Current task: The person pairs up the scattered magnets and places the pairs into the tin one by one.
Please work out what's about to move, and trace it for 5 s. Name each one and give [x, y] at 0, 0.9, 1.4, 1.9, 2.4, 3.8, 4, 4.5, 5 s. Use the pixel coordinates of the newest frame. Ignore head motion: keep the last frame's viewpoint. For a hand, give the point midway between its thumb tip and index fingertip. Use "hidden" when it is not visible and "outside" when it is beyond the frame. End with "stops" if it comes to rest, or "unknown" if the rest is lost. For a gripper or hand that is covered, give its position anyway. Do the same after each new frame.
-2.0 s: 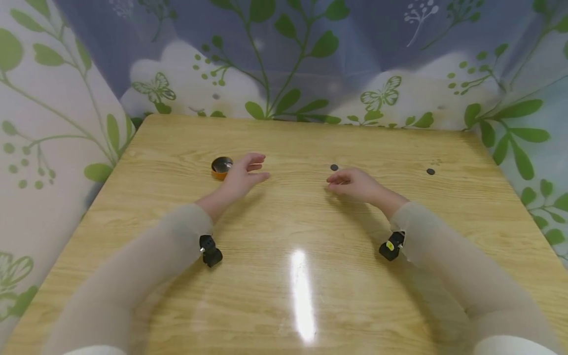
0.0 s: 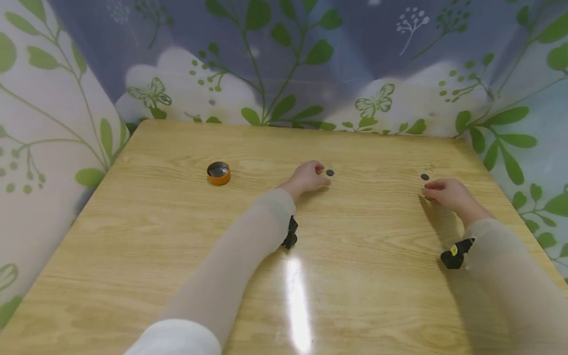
small black disc magnet: [330, 173] [330, 174] [336, 183] [338, 183] [339, 183] [346, 183] [346, 184] [349, 185] [359, 187]
small black disc magnet: [425, 177] [416, 180] [412, 182] [405, 184] [401, 185] [397, 185] [389, 186] [379, 187] [379, 186]
left hand: [326, 174] [329, 175] [333, 182] [334, 183] [335, 185] [340, 185] [341, 185] [343, 186] [353, 188]
right hand: [416, 187] [411, 184] [406, 182] [401, 184] [399, 186] [394, 187] [387, 189] [377, 188] [378, 188]

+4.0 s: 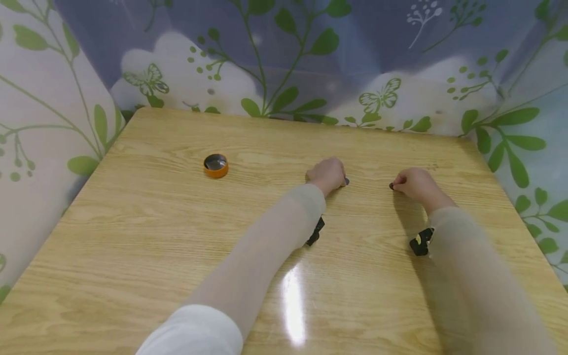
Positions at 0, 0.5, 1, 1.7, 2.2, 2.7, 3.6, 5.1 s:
small black disc magnet: [347, 181] [350, 183] [360, 185] [370, 187] stops
small black disc magnet: [391, 185] [381, 186] [380, 186] [381, 186] [375, 187] [373, 186] stops
left hand: [342, 182] [344, 183] [355, 186] [365, 186] [366, 185] [366, 185] [335, 175] [209, 172]
right hand: [389, 188] [379, 187] [379, 187] [380, 186] [375, 186] [371, 179] [367, 186] [366, 185]

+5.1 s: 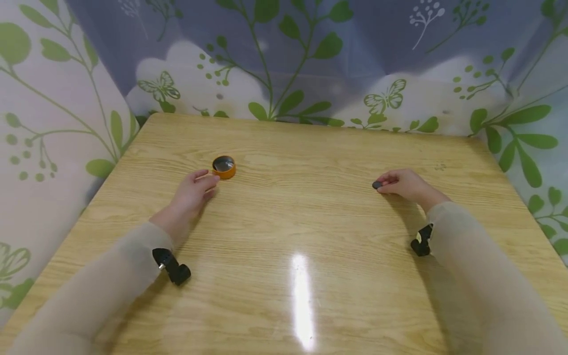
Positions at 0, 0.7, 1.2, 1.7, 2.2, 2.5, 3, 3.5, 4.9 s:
small black disc magnet: [376, 184] [376, 186] [378, 183] [375, 176] [364, 175] [356, 174] [347, 172] [337, 170] [299, 167]
small black disc magnet: [376, 185] [376, 187] [378, 184] [375, 177] [364, 176] [356, 175] [347, 173] [337, 171] [299, 167]
left hand: [217, 173] [223, 164] stops
right hand: [372, 185] [372, 186] [375, 184] [371, 177] [361, 175] [354, 175] [344, 173] [335, 171] [300, 168]

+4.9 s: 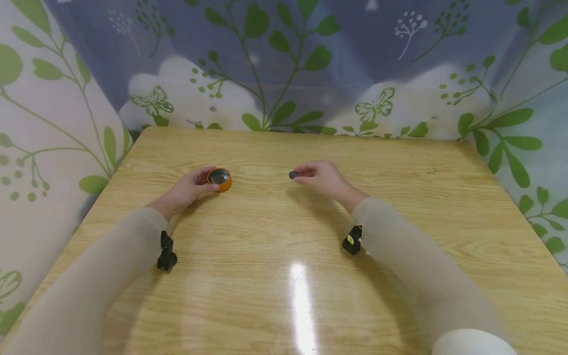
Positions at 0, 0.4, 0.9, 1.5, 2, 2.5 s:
small black disc magnet: [293, 175] [279, 174] [264, 174] [250, 176] [233, 176] hidden
small black disc magnet: [293, 176] [279, 175] [264, 175] [250, 177] [233, 177] hidden
right hand: [294, 176] [280, 175] [266, 176] [253, 177] [238, 178] [227, 176]

